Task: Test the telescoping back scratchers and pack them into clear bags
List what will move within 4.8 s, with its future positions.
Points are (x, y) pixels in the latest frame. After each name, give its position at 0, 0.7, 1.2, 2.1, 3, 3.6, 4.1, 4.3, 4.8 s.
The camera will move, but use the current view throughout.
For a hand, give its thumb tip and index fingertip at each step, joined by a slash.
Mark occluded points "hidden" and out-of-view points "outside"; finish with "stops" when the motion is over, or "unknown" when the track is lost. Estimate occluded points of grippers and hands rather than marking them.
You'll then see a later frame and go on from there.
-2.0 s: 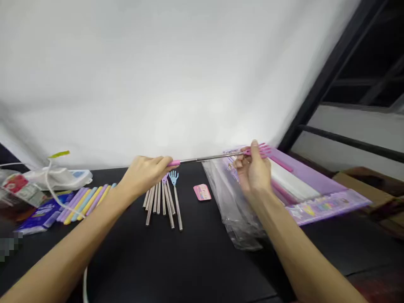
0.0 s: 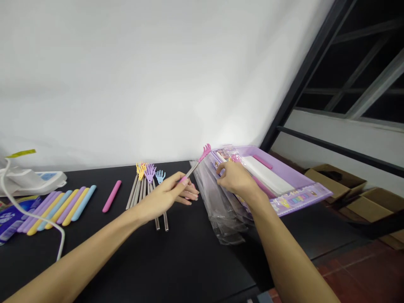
pink back scratcher: (187, 175) (194, 180) (190, 180) (197, 171) (204, 179) (206, 179) (190, 179) (173, 173) (161, 163)
clear plastic bag: (216, 200) (216, 199) (215, 189) (198, 194) (133, 164) (147, 168) (155, 170) (146, 162) (143, 159)
left hand: (192, 177)/(191, 186) (201, 180)/(199, 193) (198, 176)/(199, 181) (193, 171)/(198, 177) (160, 155)/(152, 147) (166, 158)/(157, 146) (174, 164)/(165, 148) (159, 154)/(148, 140) (164, 156)/(159, 142)
right hand: (223, 183)/(216, 176) (224, 178)/(216, 172) (220, 171)/(216, 166) (196, 159)/(195, 167) (206, 180)/(203, 183) (205, 180)/(214, 192) (190, 181)/(196, 179) (202, 200)/(192, 183) (187, 188)/(190, 182)

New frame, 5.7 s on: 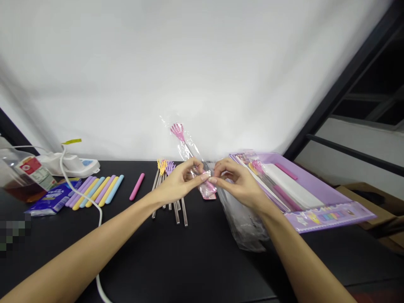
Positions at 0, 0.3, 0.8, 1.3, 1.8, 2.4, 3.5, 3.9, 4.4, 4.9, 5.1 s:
pink back scratcher: (193, 160) (196, 163) (196, 199) (198, 227) (196, 235) (197, 237) (203, 257) (203, 258) (205, 258) (207, 254) (207, 252)
clear plastic bag: (188, 153) (193, 153) (196, 199) (200, 229) (197, 233) (198, 235) (204, 248) (204, 250) (206, 250) (207, 247) (207, 246)
small pink label: (207, 191) (207, 191) (207, 191) (209, 191) (208, 191) (215, 171) (214, 173) (216, 175) (211, 181) (206, 183) (205, 183)
left hand: (210, 176)/(203, 175) (211, 182)/(207, 166) (190, 159)/(185, 142) (200, 180)/(198, 149) (201, 188)/(200, 154) (202, 189)/(201, 156) (213, 204)/(216, 166) (214, 206)/(215, 168) (217, 205)/(218, 169) (213, 200)/(212, 166) (211, 199)/(211, 165)
right hand: (210, 179)/(215, 180) (211, 185)/(211, 177) (210, 228)/(217, 221) (210, 199)/(202, 183) (208, 201)/(202, 182) (215, 175)/(218, 163) (219, 169)/(214, 163) (220, 169)/(215, 166) (213, 177)/(205, 173) (214, 181)/(208, 178) (214, 182)/(208, 179)

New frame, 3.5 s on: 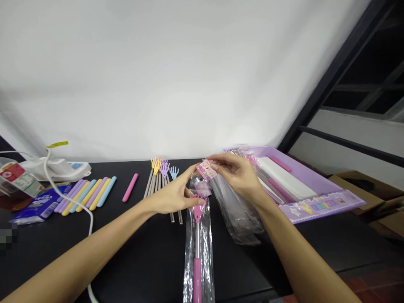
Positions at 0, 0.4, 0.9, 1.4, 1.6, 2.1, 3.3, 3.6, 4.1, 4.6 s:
pink back scratcher: (198, 255) (198, 256) (200, 256) (201, 252) (201, 250) (200, 248) (278, 174) (277, 180) stops
clear plastic bag: (198, 246) (199, 248) (200, 248) (202, 245) (202, 243) (201, 243) (276, 173) (275, 178) stops
small pink label: (206, 170) (208, 172) (203, 178) (199, 180) (198, 180) (197, 177) (259, 144) (260, 150) hidden hidden
left hand: (207, 201)/(209, 163) (208, 203)/(208, 164) (211, 202)/(211, 166) (207, 197)/(205, 162) (205, 197)/(204, 162) (206, 198)/(192, 148) (273, 176)/(269, 172) (270, 177)/(266, 174) (229, 156)/(231, 157) (151, 178)/(156, 176)
right hand: (212, 165)/(207, 159) (213, 165)/(208, 163) (207, 174)/(198, 170) (207, 177)/(201, 175) (207, 179)/(202, 176) (204, 173)/(215, 168) (268, 167)/(269, 164) (281, 183)/(274, 175) (245, 153)/(241, 153) (180, 195)/(180, 191)

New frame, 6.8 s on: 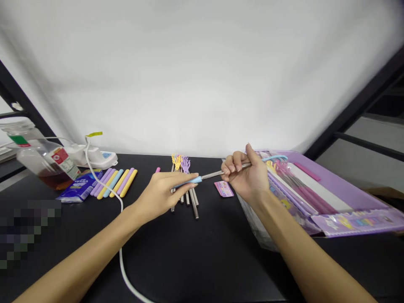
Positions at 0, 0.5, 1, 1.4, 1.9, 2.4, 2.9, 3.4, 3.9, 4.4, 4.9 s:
blue-claw telescoping scratcher rod: (243, 166) (236, 172) (227, 169) (223, 174) (223, 172) (210, 165) (237, 152) (255, 157) (233, 163) (233, 155) (248, 159)
light blue handle grip: (186, 183) (193, 187) (189, 181) (195, 185) (196, 185) (186, 178) (158, 182) (151, 178) (140, 163) (144, 140) (170, 156)
left hand: (194, 185)/(200, 176) (206, 184)/(209, 185) (197, 182)/(199, 178) (208, 182)/(207, 191) (210, 186)/(210, 178) (199, 177)/(199, 173) (197, 171)/(197, 164) (215, 169)/(213, 163) (234, 165)/(233, 156) (217, 154)/(211, 158) (203, 160)/(199, 159)
right hand: (247, 139)/(244, 170) (224, 151)/(224, 179) (248, 142)/(250, 160) (239, 146)/(240, 166) (239, 143)/(237, 163) (203, 173)/(208, 162) (232, 147)/(231, 149) (273, 138)/(261, 153) (300, 147)/(287, 159) (330, 151)/(306, 162) (323, 145)/(300, 154)

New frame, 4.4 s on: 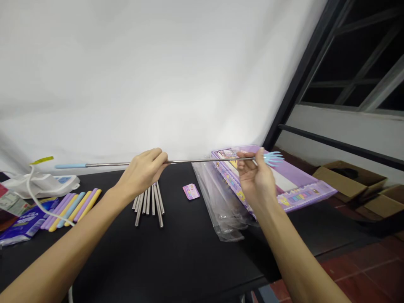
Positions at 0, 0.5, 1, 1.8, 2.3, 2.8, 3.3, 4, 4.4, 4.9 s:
blue-claw telescoping scratcher rod: (183, 162) (197, 162) (200, 165) (202, 165) (183, 169) (184, 166) (180, 169) (204, 167) (201, 172) (204, 173)
light blue handle grip: (71, 166) (113, 175) hidden hidden (83, 182) (73, 172) (72, 173) hidden hidden hidden
left hand: (171, 162)/(168, 167) (159, 170)/(159, 169) (168, 175)/(166, 170) (167, 176)/(165, 170) (172, 171)/(171, 166) (179, 166)/(181, 162) (186, 168)/(186, 166) (160, 172)/(161, 169) (180, 176)/(175, 174) (181, 182)/(180, 179)
right hand: (255, 146)/(244, 157) (249, 142)/(237, 151) (225, 150)/(219, 158) (226, 146)/(217, 159) (225, 148)/(215, 162) (243, 144)/(233, 161) (237, 147)/(220, 163) (243, 144)/(228, 162) (200, 160)/(199, 170) (210, 155)/(203, 166)

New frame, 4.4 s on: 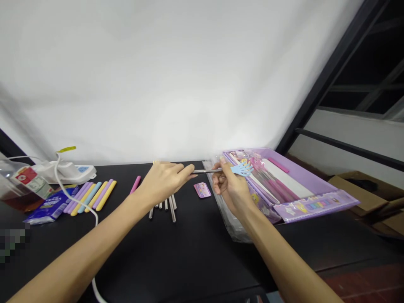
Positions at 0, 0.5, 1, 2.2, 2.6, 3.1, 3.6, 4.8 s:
blue-claw telescoping scratcher rod: (218, 171) (220, 172) (215, 171) (218, 160) (234, 162) (221, 168) (202, 158) (188, 163)
light blue handle grip: hidden hidden (172, 181) (118, 156) (147, 164) (177, 174) hidden (173, 204)
clear plastic bag: hidden hidden hidden (228, 201) (228, 201) (228, 201) (228, 201) (194, 196)
left hand: (196, 174)/(190, 172) (196, 179)/(195, 177) (186, 180)/(183, 180) (183, 161)/(178, 162) (189, 166)/(184, 164) (191, 175)/(183, 173) (187, 171)/(190, 172) (187, 175)/(191, 187)
right hand: (218, 159)/(216, 169) (230, 155)/(220, 165) (216, 164)/(219, 170) (281, 149)/(262, 161) (274, 148)/(259, 160) (236, 156)/(235, 166) (202, 151)/(200, 156) (190, 172)/(185, 174)

